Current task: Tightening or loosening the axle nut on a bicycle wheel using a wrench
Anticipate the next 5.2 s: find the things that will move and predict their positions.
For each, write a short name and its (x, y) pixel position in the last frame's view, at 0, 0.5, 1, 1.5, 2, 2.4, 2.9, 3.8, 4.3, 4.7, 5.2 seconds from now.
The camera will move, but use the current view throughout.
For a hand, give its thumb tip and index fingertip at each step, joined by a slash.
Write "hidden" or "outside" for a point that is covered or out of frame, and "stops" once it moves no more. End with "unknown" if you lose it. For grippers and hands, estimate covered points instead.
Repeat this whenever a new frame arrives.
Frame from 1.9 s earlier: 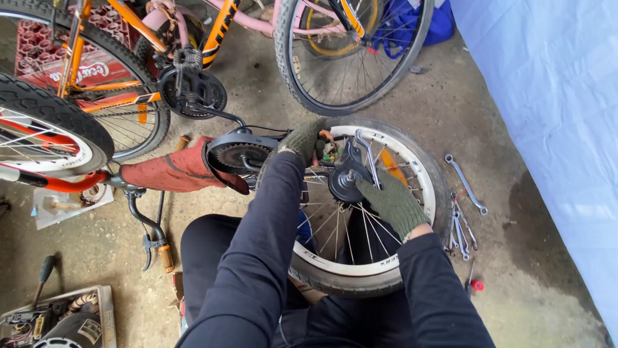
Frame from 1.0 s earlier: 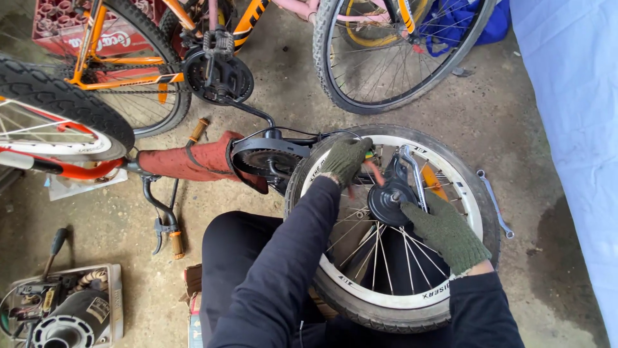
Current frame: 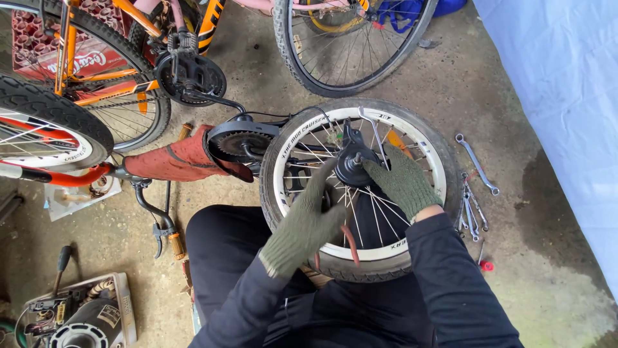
long silver ring wrench: (379, 141) (382, 143) (386, 140) (384, 144) (380, 149) (374, 152) (386, 139) (439, 152) (425, 162) (417, 170) (412, 177)
red-handled pliers: (334, 232) (364, 316) (375, 328) (342, 170) (345, 163) (349, 163) (343, 163) (332, 162) (329, 155) (321, 156) (322, 160)
left hand: (348, 213)/(341, 157) (370, 334)/(370, 263) (364, 338)/(372, 274) (348, 183)/(346, 156) (348, 175)/(345, 140) (340, 181)/(341, 165) (344, 168)/(345, 147) (342, 179)/(334, 147) (343, 174)/(337, 148) (333, 171)/(326, 151) (333, 183)/(324, 163)
right hand: (366, 165)/(384, 147) (364, 173)/(374, 152) (369, 156)/(383, 151) (365, 169)/(382, 150) (363, 167)/(382, 151) (358, 176)/(368, 153) (385, 163)/(376, 166) (426, 159)/(427, 148) (456, 145)/(405, 153) (391, 167)/(395, 165) (381, 179)/(383, 179)

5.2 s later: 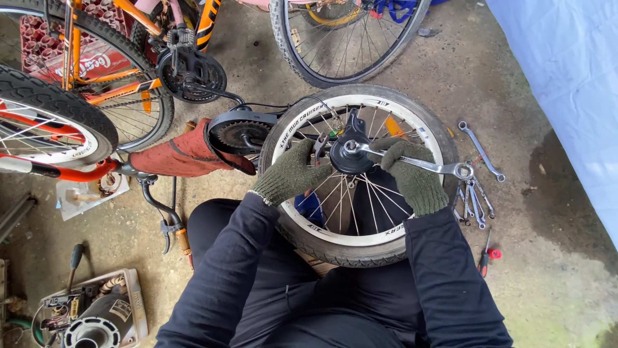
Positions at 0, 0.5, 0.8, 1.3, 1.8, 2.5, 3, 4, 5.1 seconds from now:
red-handled pliers: (319, 148) (330, 153) (336, 151) (338, 152) (338, 154) (317, 166) (299, 151) (320, 168) (327, 134)
left hand: (331, 171)/(321, 151) (338, 166)/(334, 129) (336, 169)/(336, 139) (346, 170)/(340, 122) (343, 177)/(343, 127) (319, 174)/(311, 169) (309, 158)/(304, 151) (334, 173)/(330, 156) (337, 146)/(338, 133)
right hand: (379, 164)/(381, 164) (383, 162)/(382, 160) (392, 168)/(392, 162) (385, 164)/(381, 162) (389, 175)/(390, 169) (394, 164)/(389, 152) (390, 168)/(393, 170) (385, 165)/(391, 165) (382, 162)/(373, 145)

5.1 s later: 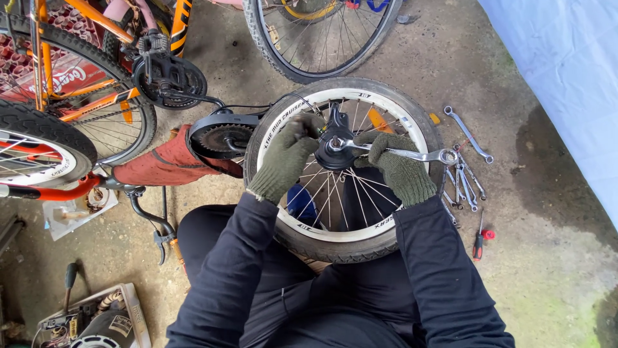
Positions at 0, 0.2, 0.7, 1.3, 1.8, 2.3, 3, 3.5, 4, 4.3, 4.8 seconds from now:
long silver ring wrench: (395, 152) (393, 151) (394, 150) (392, 152) (390, 153) (391, 151) (391, 150) (390, 151) (393, 137) (383, 113) (350, 103)
red-handled pliers: (312, 132) (320, 135) (321, 144) (322, 141) (319, 143) (321, 141) (320, 136) (320, 138) (322, 139) stops
left hand: (323, 144)/(323, 130) (327, 147)/(325, 124) (323, 149)/(324, 116) (325, 147)/(312, 131) (318, 151)/(303, 145) (321, 153)/(308, 140) (313, 140)/(310, 130) (310, 138)/(306, 123) (318, 146)/(308, 134) (320, 145)/(309, 134) (318, 148)/(311, 141)
right hand: (370, 156)/(360, 139) (368, 152)/(377, 158) (368, 158)/(376, 158) (375, 140)/(365, 150) (369, 157)/(365, 154) (364, 157)/(373, 159) (367, 158)/(372, 157) (361, 152)/(358, 140) (397, 119)/(397, 120) (377, 95)/(382, 100) (344, 73)/(358, 74)

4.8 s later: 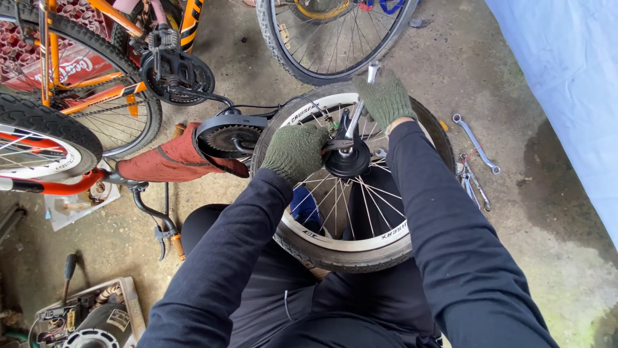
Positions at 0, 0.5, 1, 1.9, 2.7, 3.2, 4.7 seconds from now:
long silver ring wrench: (360, 106) (345, 111) (319, 117) (328, 111) (321, 112) (355, 100) (406, 180)
left hand: (327, 151)/(319, 143) (323, 151)/(320, 143) (327, 149)/(328, 136) (336, 151)/(327, 142) (340, 149)/(328, 137) (336, 149)/(328, 142) (329, 147)/(326, 138)
right hand: (356, 76)/(369, 77) (331, 105)/(340, 93) (311, 116)/(295, 93) (318, 116)/(324, 111) (315, 128)/(316, 111) (346, 109)/(353, 109) (400, 168)/(406, 168)

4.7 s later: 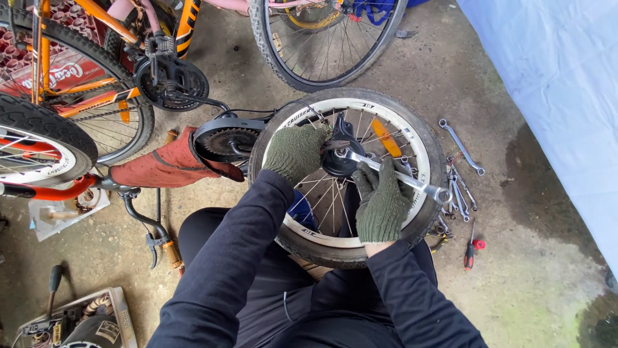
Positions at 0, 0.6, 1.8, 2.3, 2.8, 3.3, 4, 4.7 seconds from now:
long silver ring wrench: (394, 174) (389, 125) (394, 175) (392, 178) (362, 110) (349, 102) (399, 141) (397, 169)
right hand: (388, 162)/(394, 162) (387, 120)/(389, 120) (386, 160)/(386, 157) (389, 167)/(382, 162) (354, 132)/(342, 113) (339, 99)/(341, 100) (398, 133)/(399, 130) (393, 161)/(390, 153)

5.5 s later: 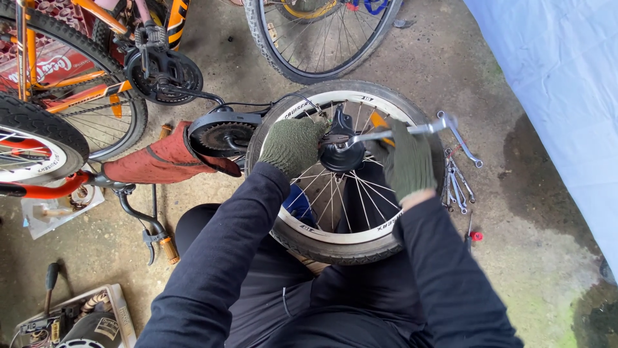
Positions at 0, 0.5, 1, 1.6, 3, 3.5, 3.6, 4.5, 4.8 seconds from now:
long silver ring wrench: (394, 133) (368, 103) (403, 141) (382, 186) (395, 173) (402, 154) (403, 136) (338, 99) (336, 100)
left hand: (320, 138)/(313, 134) (321, 141)/(316, 135) (323, 144)/(316, 137) (321, 140)/(316, 136) (322, 143)/(317, 129) (321, 145)/(320, 129) (322, 141)/(327, 125) (322, 149)/(317, 134) (322, 150)/(317, 138)
right hand: (395, 123)/(391, 125) (354, 90)/(361, 93) (407, 131)/(404, 130) (388, 179)/(383, 169) (403, 162)/(399, 154) (408, 142)/(409, 139) (408, 120)/(408, 117) (329, 80)/(328, 89) (345, 78)/(341, 90)

